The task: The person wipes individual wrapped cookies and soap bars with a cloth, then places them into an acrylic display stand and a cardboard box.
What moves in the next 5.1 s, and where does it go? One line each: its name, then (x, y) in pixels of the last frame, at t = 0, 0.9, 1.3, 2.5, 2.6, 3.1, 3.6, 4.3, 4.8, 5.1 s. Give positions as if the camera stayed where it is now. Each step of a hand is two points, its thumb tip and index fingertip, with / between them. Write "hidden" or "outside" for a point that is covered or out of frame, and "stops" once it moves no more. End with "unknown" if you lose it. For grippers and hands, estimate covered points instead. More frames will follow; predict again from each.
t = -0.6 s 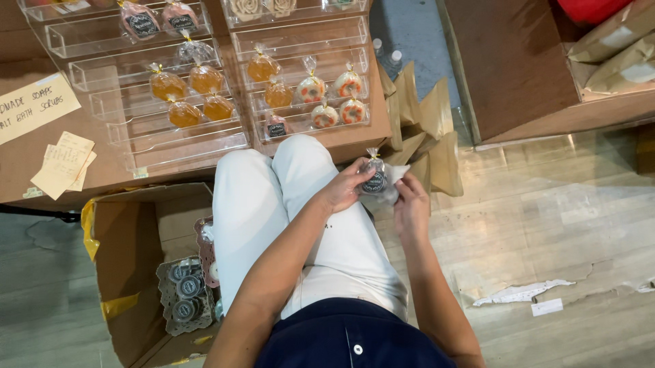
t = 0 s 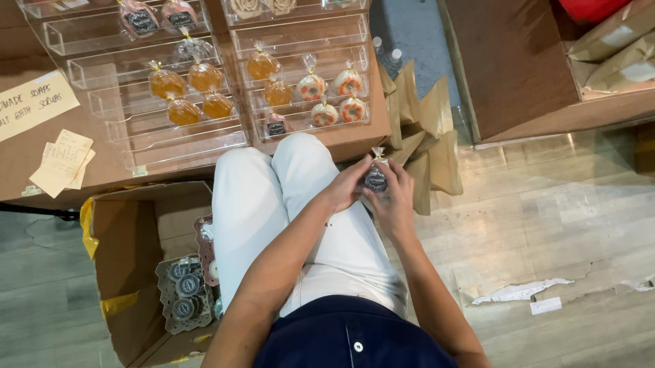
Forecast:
wrapped gray soap with black label: (376, 178) (394, 169) (399, 169) (396, 163) (383, 168) (365, 172) (371, 175) (350, 166) stops
white wiping cloth: (386, 175) (373, 166) (371, 159) (380, 157) (378, 151) (388, 165) (390, 173) (364, 176) (367, 170) (369, 170)
left hand: (376, 160)/(383, 169) (386, 174)/(386, 156) (375, 167)/(377, 156) (369, 166)/(384, 155) (369, 165)/(385, 155) (383, 178)/(377, 160) (390, 181)/(386, 158) (371, 164)/(363, 145) (367, 160)/(356, 147) (368, 159)/(355, 147)
right hand: (365, 196)/(381, 169) (388, 182)/(420, 160) (394, 182)/(417, 160) (395, 174)/(411, 154) (384, 181)/(400, 157) (401, 169)/(403, 156) (393, 169)/(395, 170) (370, 177)/(368, 163) (362, 175)/(371, 158) (366, 174)/(374, 161)

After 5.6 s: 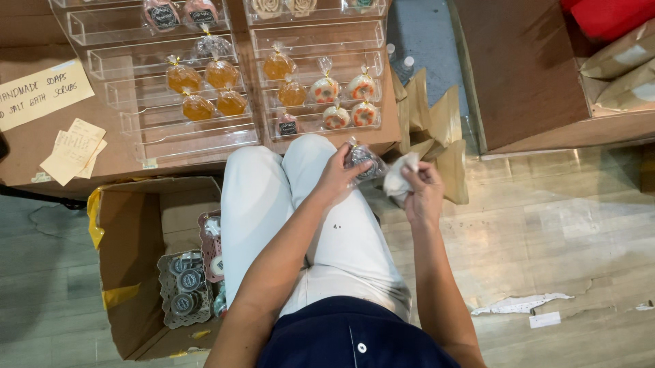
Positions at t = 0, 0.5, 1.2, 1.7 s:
white wiping cloth: (399, 176) (374, 167) stops
left hand: (380, 167)/(370, 151) (356, 147)/(361, 151) (360, 146)/(366, 143) (341, 133)/(359, 148)
right hand: (402, 173)/(413, 168) (360, 189)/(351, 177) (357, 202)/(352, 181) (354, 195)/(343, 179)

